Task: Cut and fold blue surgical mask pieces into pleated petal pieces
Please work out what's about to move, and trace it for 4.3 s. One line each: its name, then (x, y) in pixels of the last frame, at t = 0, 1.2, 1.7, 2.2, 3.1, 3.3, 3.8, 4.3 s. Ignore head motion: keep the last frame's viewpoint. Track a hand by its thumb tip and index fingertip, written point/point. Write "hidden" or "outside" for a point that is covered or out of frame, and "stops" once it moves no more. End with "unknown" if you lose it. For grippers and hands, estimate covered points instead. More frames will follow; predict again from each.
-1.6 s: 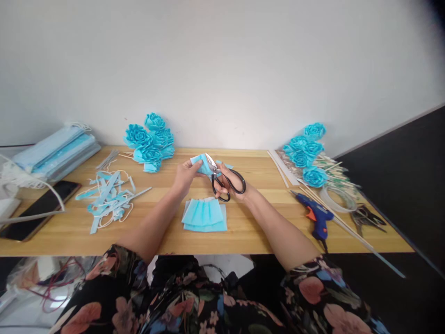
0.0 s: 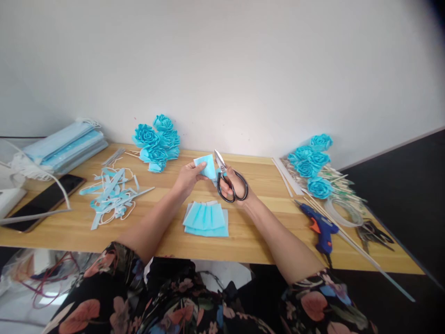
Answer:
black-handled scissors: (227, 177) (235, 168) (246, 164) (249, 163) (234, 170) (237, 168) (247, 161) (236, 168)
small blue mask square: (207, 167) (220, 172) (230, 166) (228, 179) hidden hidden hidden hidden
pleated blue mask piece: (204, 216) (204, 216) (204, 216) (204, 216) (209, 184) (215, 186) (218, 179) (219, 182)
left hand: (209, 163)/(208, 165) (215, 167)/(211, 174) (209, 162)/(210, 163) (219, 211)/(222, 202) (214, 167)/(208, 168) (212, 162)/(212, 164) (218, 169)/(214, 170) (222, 175)/(216, 175)
right hand: (230, 165)/(214, 169) (224, 171)/(228, 160) (234, 165)/(238, 156) (238, 160)/(242, 153) (222, 176)/(222, 163) (224, 173)/(226, 159) (232, 163)/(237, 151) (226, 170)/(228, 158)

